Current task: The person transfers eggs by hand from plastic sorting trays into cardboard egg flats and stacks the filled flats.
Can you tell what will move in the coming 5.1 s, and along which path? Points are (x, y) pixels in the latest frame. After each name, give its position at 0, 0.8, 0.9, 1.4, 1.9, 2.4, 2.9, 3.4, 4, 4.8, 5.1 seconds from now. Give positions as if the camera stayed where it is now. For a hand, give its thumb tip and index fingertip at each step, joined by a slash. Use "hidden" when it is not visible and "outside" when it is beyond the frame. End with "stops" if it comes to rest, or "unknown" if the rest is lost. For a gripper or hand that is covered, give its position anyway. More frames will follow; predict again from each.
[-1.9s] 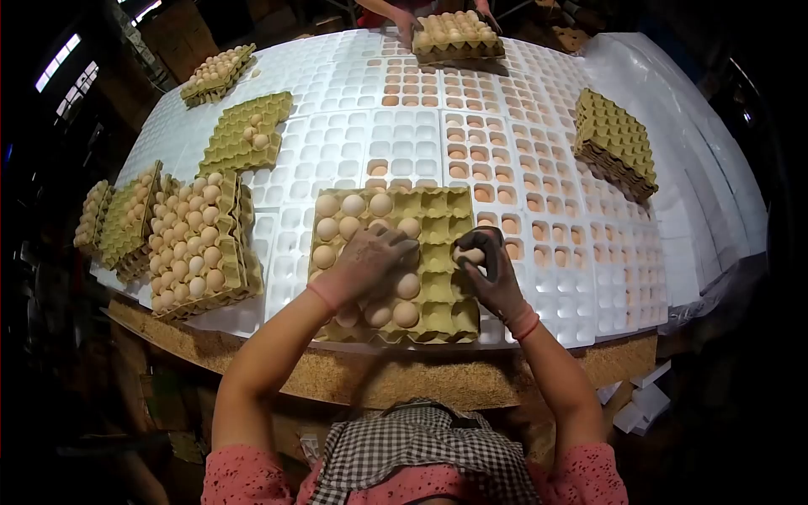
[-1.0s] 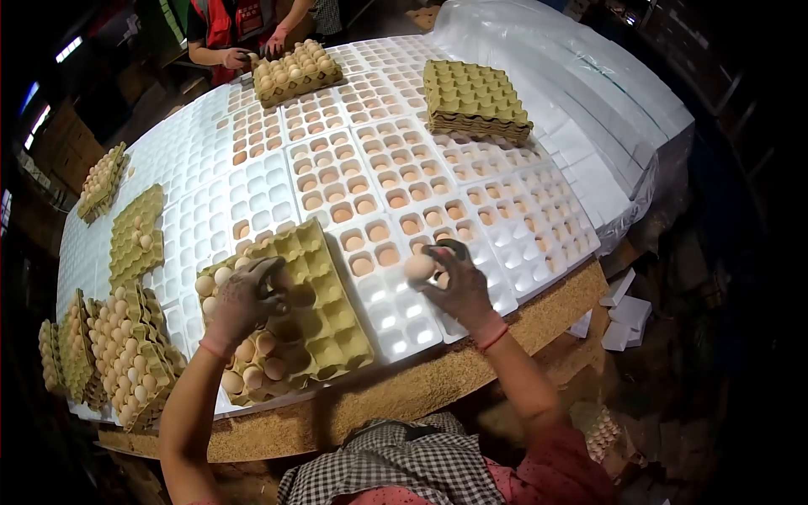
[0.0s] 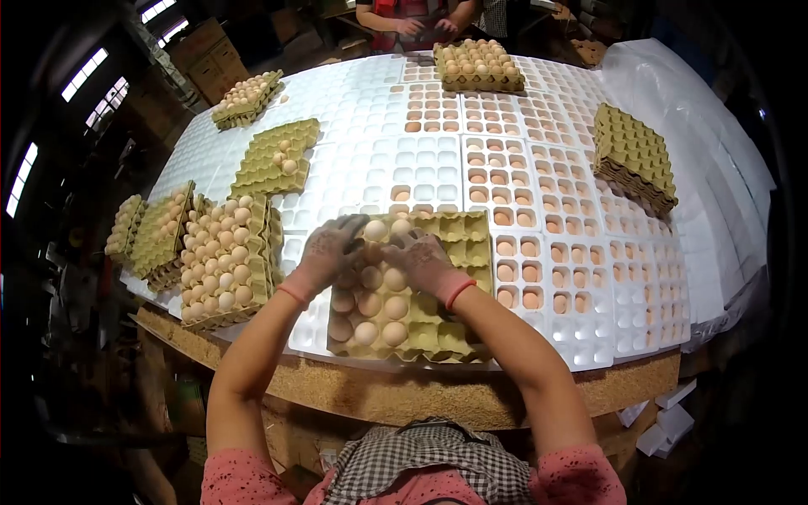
left hand: (362, 244)/(367, 216) (376, 244)/(389, 216) (374, 239)/(390, 211) (537, 338)/(543, 319) (530, 389)/(547, 359) (349, 330)/(345, 299) (370, 328)/(364, 308) (461, 368)/(481, 319) (612, 361)/(615, 351) (332, 346)/(329, 324) (273, 246)/(280, 248)
right hand: (397, 264)/(384, 245) (393, 285)/(389, 267) (409, 295)/(408, 268) (610, 300)/(616, 290) (566, 292)/(575, 275) (394, 314)/(405, 286) (363, 283)/(376, 263) (571, 369)/(582, 345) (650, 333)/(658, 319) (346, 302)/(341, 289) (344, 290)/(350, 260)

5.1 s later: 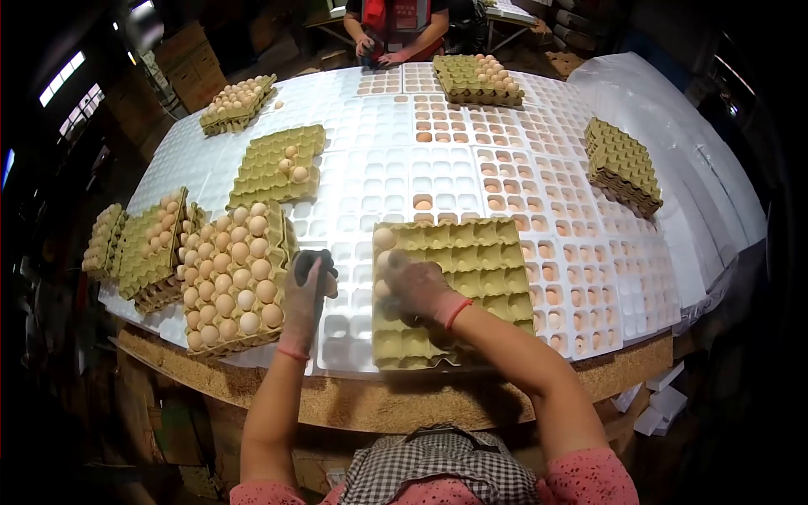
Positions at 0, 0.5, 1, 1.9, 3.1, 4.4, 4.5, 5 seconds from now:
green cardboard egg flat: (452, 293) (452, 293) (452, 293) (452, 293) (675, 131) (627, 152) stops
green cardboard egg flat: (235, 278) (235, 278) (235, 278) (235, 278) (235, 278) (238, 279) (242, 281) (309, 270)
pale egg: (385, 239) (378, 240) (586, 267) hidden hidden hidden hidden hidden
pale egg: (386, 263) (410, 251) hidden hidden hidden hidden hidden hidden
left hand: (320, 257)/(326, 259) (380, 252)/(387, 230) (585, 277)/(587, 247) (585, 291)/(594, 259) (539, 254)/(530, 229) (178, 291)/(190, 294) (189, 285)/(194, 283) (227, 236)/(233, 213)
right hand: (387, 302)/(390, 270) (417, 267)/(422, 233) (629, 288)/(633, 277) (629, 312)/(634, 294) (683, 167)/(683, 160) (284, 258)/(284, 263) (272, 262)/(277, 260) (345, 339)/(367, 312)

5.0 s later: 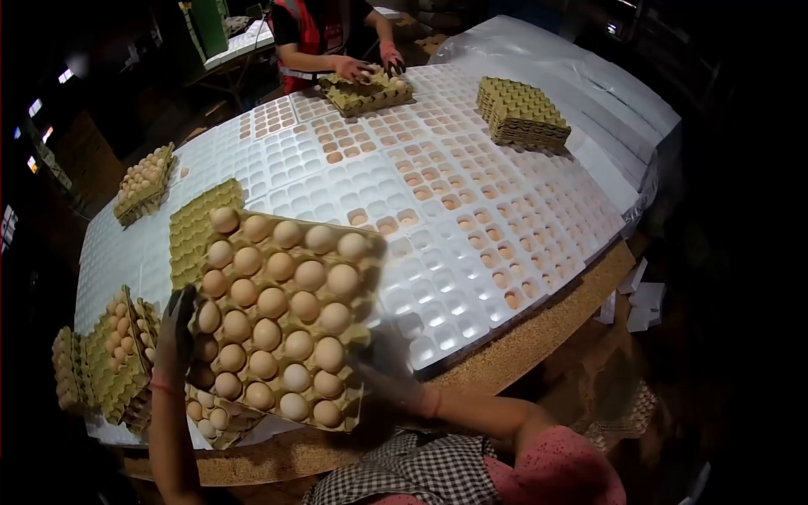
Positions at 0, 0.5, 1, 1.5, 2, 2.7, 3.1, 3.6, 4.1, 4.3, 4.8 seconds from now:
green cardboard egg flat: (283, 318) (403, 320) (396, 320) stops
pale egg: (353, 246) (353, 246) (353, 246) (353, 246) (353, 246) (353, 246) (440, 203) hidden hidden hidden hidden
left hand: (195, 315)/(191, 289) (396, 257)/(383, 230) (444, 327)/(433, 305) (454, 326)/(449, 307) (416, 304)/(397, 290) (395, 191)/(388, 177) (399, 242)/(395, 212) (380, 245)/(379, 241) (427, 272)/(423, 262) (382, 198)/(374, 180) (358, 169)/(350, 161)
right hand: (351, 365)/(358, 332) (478, 344)/(474, 324) (482, 314)/(471, 286) (528, 241)/(529, 232) (558, 213)/(559, 200) (465, 225)/(458, 210) (442, 215)/(429, 206) (456, 276)/(438, 256) (441, 215)/(435, 194) (405, 169)/(403, 154) (375, 177)/(375, 164)

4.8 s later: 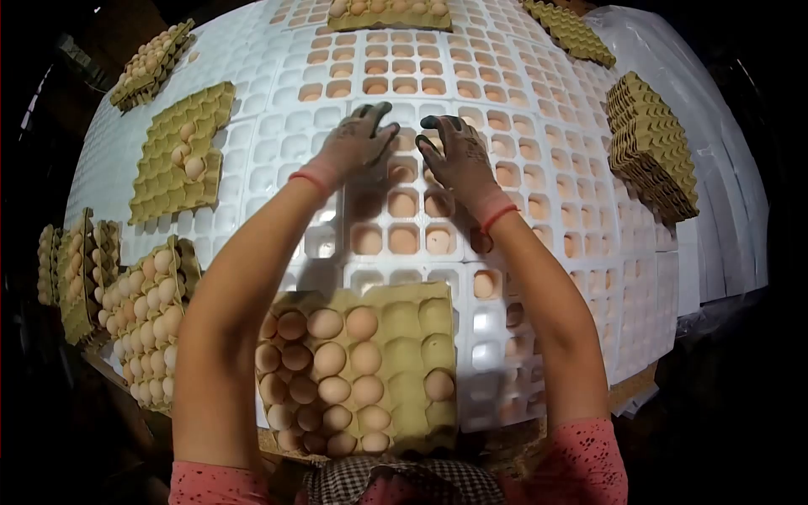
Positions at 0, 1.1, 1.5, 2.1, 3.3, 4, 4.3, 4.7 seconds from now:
brown egg: hidden (353, 339) (271, 225) (332, 92) hidden hidden hidden hidden
left hand: (392, 128)/(387, 106) (373, 471)/(373, 454) (382, 437)/(386, 426) (203, 263)/(197, 212) (259, 341)/(263, 309) (266, 293)/(263, 256) (282, 200)/(279, 172) (231, 358)/(228, 321)
right hand: (414, 154)/(426, 129) (359, 358)/(368, 321) (280, 232)/(274, 220) (318, 100)/(338, 71) (322, 348)/(334, 304) (316, 289)/(305, 255) (331, 158)/(338, 135) (362, 383)/(354, 364)

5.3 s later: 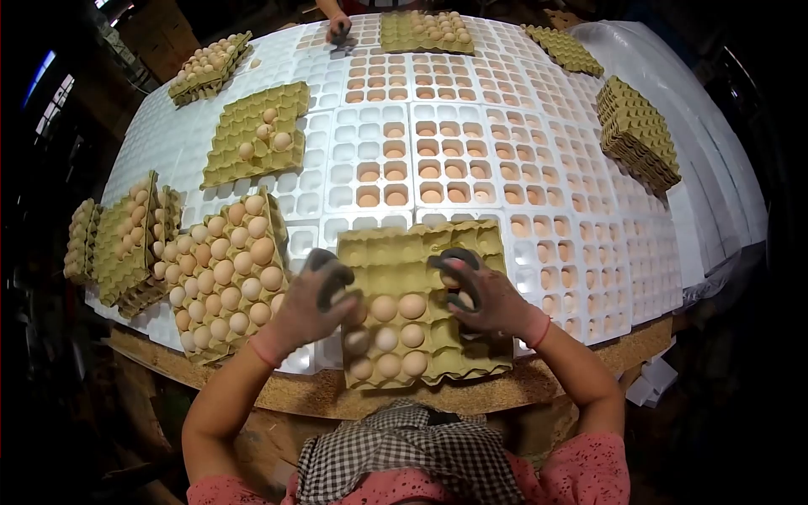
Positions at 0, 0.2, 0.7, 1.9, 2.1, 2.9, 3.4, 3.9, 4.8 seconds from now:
white egg: (386, 338) (386, 338) (386, 338) (386, 338) (386, 338) (411, 317) (368, 217) hidden hidden
brown egg: (354, 311) (354, 311) (354, 311) (354, 311) (354, 311) (351, 312) (298, 200) hidden hidden
white egg: (357, 341) (357, 341) (357, 341) (357, 341) (357, 341) (357, 341) (357, 341) (357, 341) (334, 325)
brown egg: (389, 365) (389, 365) (389, 365) (389, 365) (389, 365) (389, 365) (389, 365) (389, 365) (413, 365)
brown egg: (414, 364) (414, 364) (414, 364) (414, 364) (414, 364) (414, 364) (414, 364) (414, 364) (438, 343)
left hand: (355, 298)/(347, 275) (378, 329)/(393, 299) (374, 129)/(372, 104) (367, 398)/(352, 363) (356, 384)/(360, 361) (347, 331)/(359, 304) (284, 211)/(287, 181) (345, 174)/(345, 155) (316, 318)/(337, 305)
right hand: (441, 307)/(444, 269) (405, 311)/(406, 294) (448, 115)/(458, 106) (448, 119)/(450, 102) (377, 248)/(359, 215) (408, 339)/(408, 315) (358, 229)/(364, 193) (357, 145)/(362, 136) (414, 380)/(419, 349)

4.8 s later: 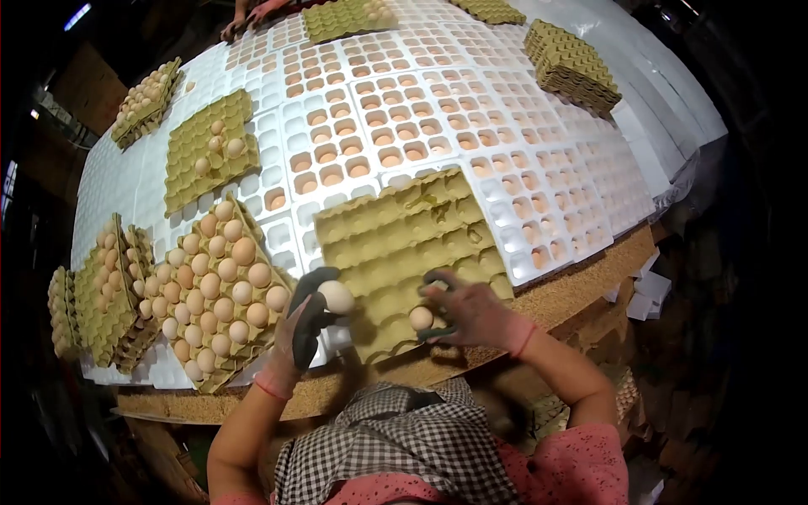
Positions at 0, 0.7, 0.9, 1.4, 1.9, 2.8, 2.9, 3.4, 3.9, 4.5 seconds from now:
green cardboard egg flat: (412, 263) (412, 263) (412, 263) (532, 193) (595, 182) (571, 46) (570, 42) (568, 56) stops
white egg: (335, 298) (500, 186) hidden hidden hidden hidden hidden hidden hidden hidden
left hand: (317, 291)/(332, 275) (505, 197)/(514, 177) (484, 183)/(491, 146) (346, 348)/(320, 314) (481, 313)/(484, 267) (479, 299)/(483, 265) (479, 300)/(484, 261) (428, 324)/(429, 285) (377, 361)/(361, 314) (203, 323)/(191, 297)
right hand: (429, 329)/(424, 297) (507, 237)/(512, 217) (518, 249)/(531, 219) (605, 193)/(606, 174) (576, 223)/(577, 193) (604, 91)/(597, 75) (600, 81)/(597, 59) (546, 102)/(557, 81) (460, 222)/(468, 180) (268, 286)/(248, 265)

